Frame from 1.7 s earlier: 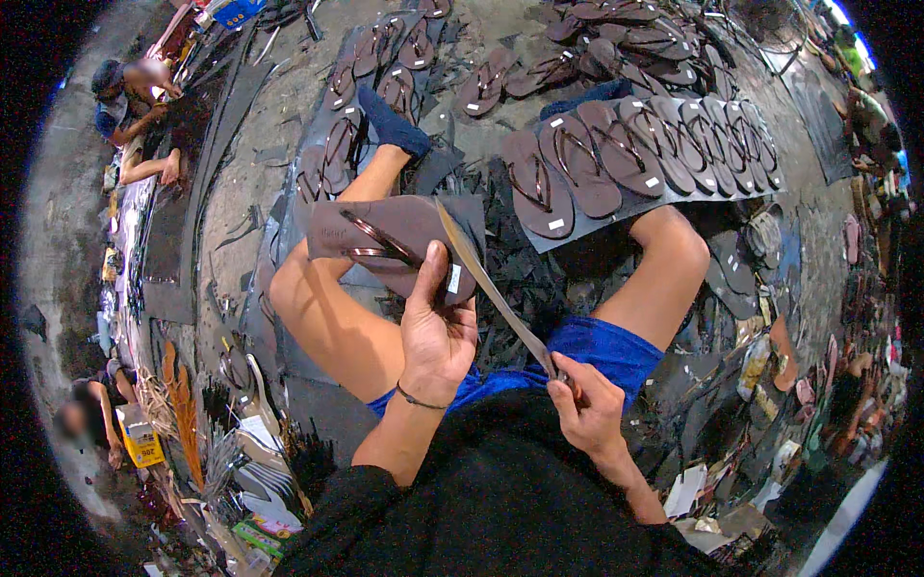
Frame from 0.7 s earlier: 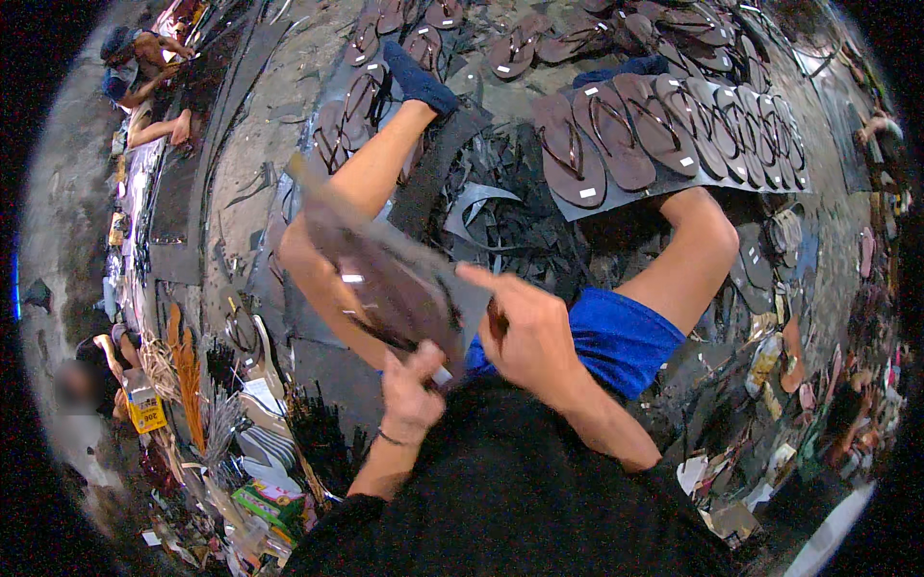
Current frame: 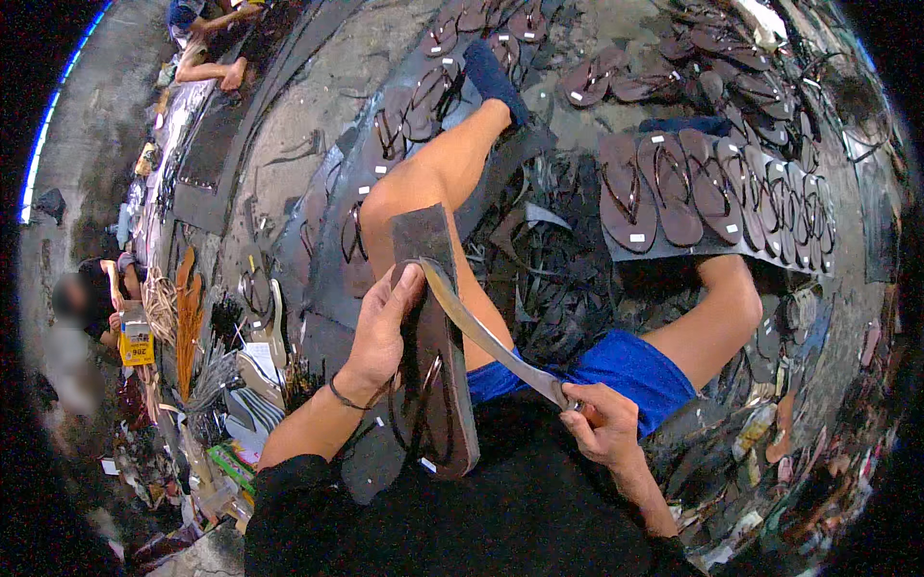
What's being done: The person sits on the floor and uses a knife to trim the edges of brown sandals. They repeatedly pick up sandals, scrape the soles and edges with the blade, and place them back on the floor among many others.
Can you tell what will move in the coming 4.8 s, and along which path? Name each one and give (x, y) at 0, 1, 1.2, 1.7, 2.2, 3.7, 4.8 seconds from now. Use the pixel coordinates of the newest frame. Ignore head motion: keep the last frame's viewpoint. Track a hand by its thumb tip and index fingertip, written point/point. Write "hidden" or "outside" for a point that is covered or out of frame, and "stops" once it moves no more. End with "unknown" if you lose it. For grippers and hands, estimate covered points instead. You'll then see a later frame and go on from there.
long curved knife with wooden handle: (505, 355) (525, 162) (512, 186) (515, 324) (506, 268) (617, 258) (569, 134)
brown flip-flop sandal: (436, 368) (439, 250) (442, 280) (455, 284) (453, 267) hidden hidden
brown flip-flop sandal: (625, 193) (625, 193) (625, 193) (625, 193) (625, 193) (571, 196) (526, 203)
grey rubber sheet with a row of brown sandals: (722, 199) (722, 199) (722, 199) (722, 199) (722, 199) (704, 205) (717, 202)
left hand: (407, 268)/(427, 259) (497, 376)/(496, 309) (486, 324)/(500, 298) (459, 291)/(480, 281) (470, 307)/(484, 300) (572, 224)/(577, 223) (537, 290)/(522, 255)
right hand: (562, 412)/(570, 386) (571, 283)/(584, 208) (562, 310)/(585, 239) (575, 395)/(584, 371) (520, 344)/(526, 331) (607, 294)/(618, 296) (555, 167)/(562, 176)

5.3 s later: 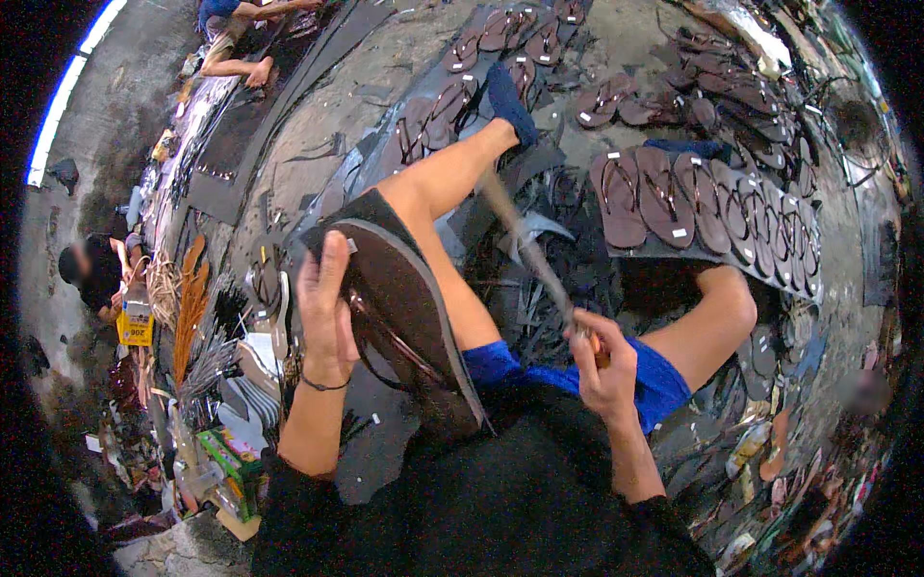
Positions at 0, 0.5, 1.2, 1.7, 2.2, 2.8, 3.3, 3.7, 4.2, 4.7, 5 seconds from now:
long curved knife with wooden handle: (541, 270) (509, 323) (548, 138) (598, 269) (536, 329) (474, 309) (526, 191) (504, 298) (493, 315) (459, 276) (522, 185)
brown flip-flop sandal: (404, 325) (470, 349) (526, 223) (524, 224) (481, 283) (454, 302) (502, 328) (435, 328) (450, 339) (469, 342) (472, 218)
left hand: (330, 236)/(340, 230) (443, 271)/(443, 253) (524, 254)/(514, 210) (505, 230)/(525, 223) (478, 303)/(486, 291) (438, 328)/(461, 326) (478, 344)/(486, 325) (415, 239)/(437, 239) (451, 291)/(460, 283) (501, 324)/(503, 294) (484, 313)/(466, 260)
right hand: (572, 338)/(577, 314) (566, 379)/(574, 353) (611, 237)/(591, 199) (602, 314)/(613, 280) (573, 384)/(582, 369) (526, 360)/(528, 339) (517, 265)/(526, 258) (562, 362)/(574, 333) (577, 368)/(584, 335) (540, 298)/(528, 275) (556, 256)/(551, 200)

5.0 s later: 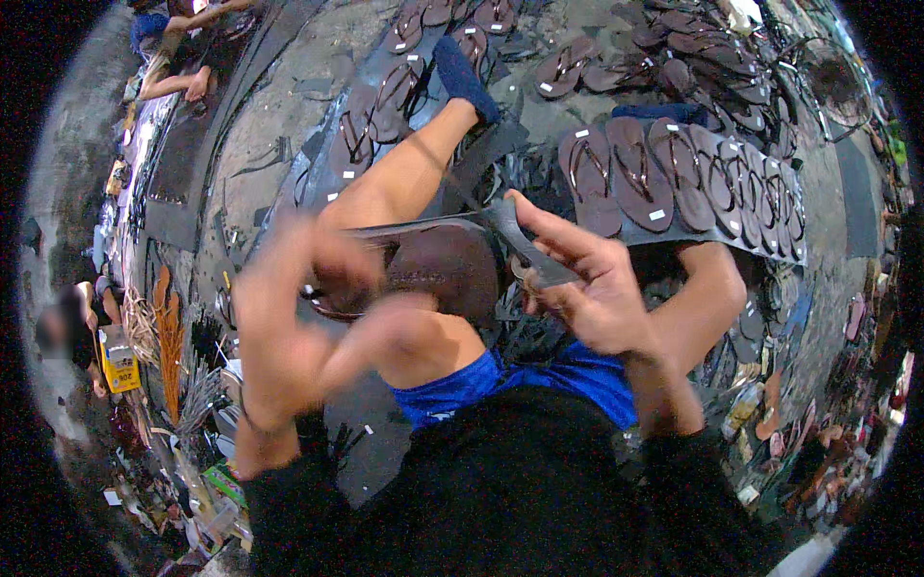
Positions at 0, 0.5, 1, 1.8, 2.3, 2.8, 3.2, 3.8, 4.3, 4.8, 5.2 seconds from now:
long curved knife with wooden handle: (469, 202) (512, 326) (457, 342) (433, 203) (730, 177) (614, 256) (612, 240) (596, 204) (552, 225) (451, 321) (457, 195)
brown flip-flop sandal: (411, 270) (420, 267) (416, 313) (422, 328) (659, 46) hidden hidden hidden hidden hidden hidden
brown flip-flop sandal: (591, 182) (591, 182) (591, 182) (591, 182) (591, 182) (587, 147) (584, 168) (587, 180) (441, 214) (412, 290) (447, 314)
grey rubber sheet with a row of brown sandals: (689, 185) (689, 185) (689, 185) (689, 185) (689, 185) (689, 187) (692, 196) (706, 194) stops
left hand: (446, 371)/(415, 312) (425, 258)/(465, 256) (422, 321)/(447, 319) (419, 336)/(447, 338) (560, 192)/(560, 199) (589, 152)/(597, 170) (593, 182)/(597, 187) (592, 187)/(604, 200) (461, 254)/(471, 248) (410, 317)/(437, 323) (450, 347)/(464, 345)
right hand: (521, 287)/(507, 213) (557, 388)/(569, 360) (516, 394)/(522, 367) (471, 254)/(479, 239) (693, 203)/(686, 193) (598, 314)/(609, 306) (596, 267)/(608, 267) (594, 219)/(604, 208) (564, 255)/(559, 225) (516, 372)/(516, 345) (489, 234)/(488, 217)

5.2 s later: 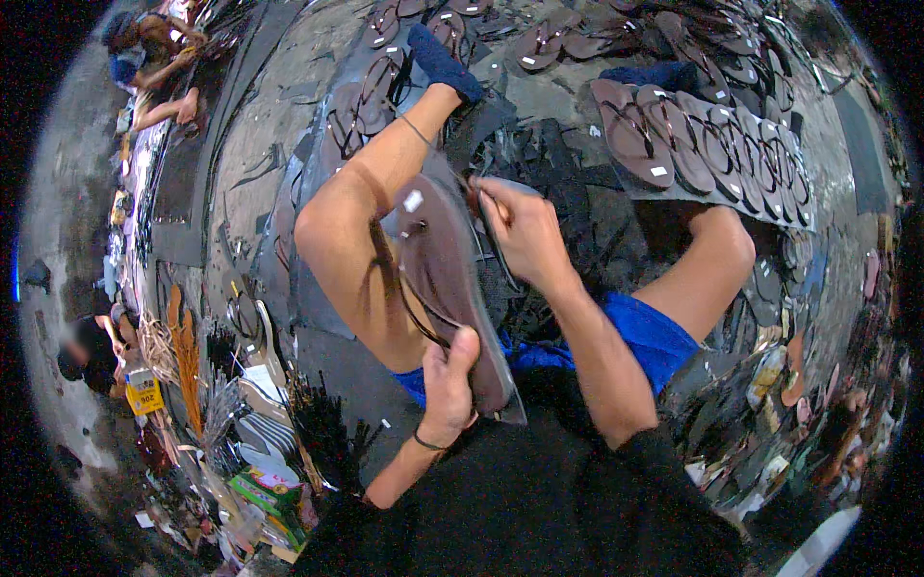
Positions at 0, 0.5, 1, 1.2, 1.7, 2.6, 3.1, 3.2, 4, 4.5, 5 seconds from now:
long curved knife with wooden handle: (450, 170) (483, 228) (455, 293) (443, 262) (494, 194) (527, 293) (477, 277) (476, 275) (492, 172) (488, 347) (461, 301)
brown flip-flop sandal: (450, 288) (404, 315) (430, 352) (439, 337) (410, 268) (444, 264) (425, 280) (428, 283) (480, 342) (417, 373) (447, 368)
left hand: (453, 320)/(470, 319) (332, 218)/(344, 211) (382, 251)/(380, 238) (407, 258)/(400, 242) (425, 184)/(399, 148) (445, 281)/(461, 263) (435, 295)/(457, 279) (436, 293)/(459, 275) (469, 373)/(478, 347) (369, 275)/(397, 267) (458, 314)/(462, 293)
right hand: (485, 204)/(484, 189) (548, 310)/(550, 276) (535, 349)/(539, 320) (533, 315)/(537, 283) (537, 224)/(499, 189) (579, 360)/(590, 336) (534, 335)/(546, 310) (529, 334)/(541, 307) (498, 273)/(503, 251) (556, 386)/(558, 354) (570, 336)/(567, 302)

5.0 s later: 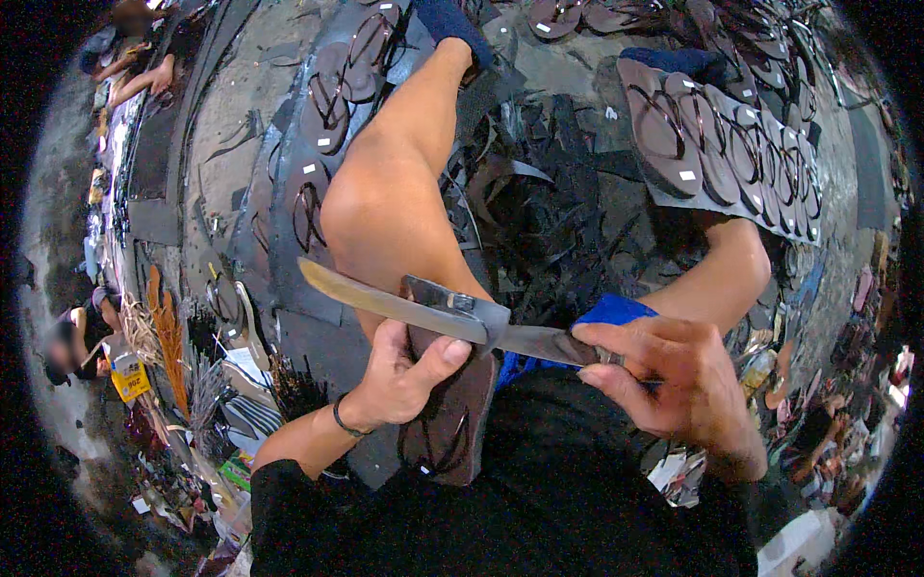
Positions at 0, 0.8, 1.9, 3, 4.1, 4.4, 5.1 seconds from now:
long curved knife with wooden handle: (469, 329) (433, 228) (729, 164) (641, 202) (600, 125) (479, 313) (456, 307)
brown flip-flop sandal: (450, 397) (397, 273) (603, 85) hidden hidden hidden hidden
brown flip-flop sandal: hidden hidden hidden (604, 119) (333, 257) (375, 385) (449, 397)
left hand: (464, 341)/(468, 311) (404, 303)/(451, 250) (513, 183)/(539, 172) (603, 144)/(611, 149) (217, 342)/(157, 274) (264, 302)/(276, 277) (416, 313)/(406, 274)
right hand: (590, 378)/(590, 338) (539, 314)/(566, 241) (674, 235)/(652, 226) (634, 225)/(643, 231) (603, 179)/(602, 151) (559, 365)/(561, 339) (553, 366)/(557, 333)

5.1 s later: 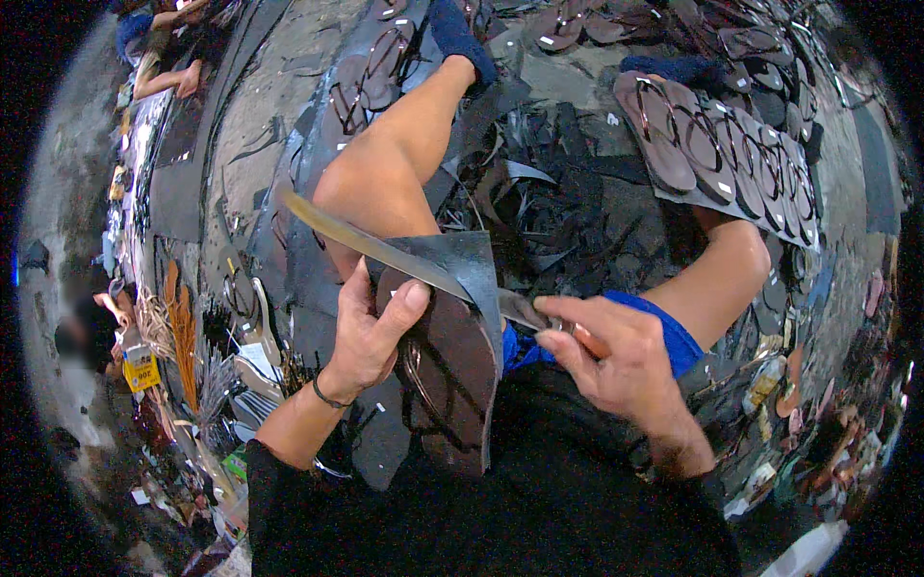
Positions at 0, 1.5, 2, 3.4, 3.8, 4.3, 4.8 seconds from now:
long curved knife with wooden handle: (455, 283) (568, 305) (458, 302) (509, 251) (468, 322) (414, 279) (622, 197)
brown flip-flop sandal: (445, 368) (445, 225) (416, 295) (397, 332) (411, 365) (431, 365) (431, 194)
left hand: (417, 285)/(410, 253) (443, 231)/(464, 211) (417, 310)/(429, 293) (353, 242)/(371, 227) (378, 284)/(389, 264) (449, 317)/(453, 289) (459, 199)/(465, 175)
right hand: (547, 342)/(550, 309) (608, 373)/(621, 353) (523, 354)/(522, 331) (583, 319)/(591, 286) (549, 372)/(558, 335) (514, 305)/(516, 287) (644, 300)/(649, 274)

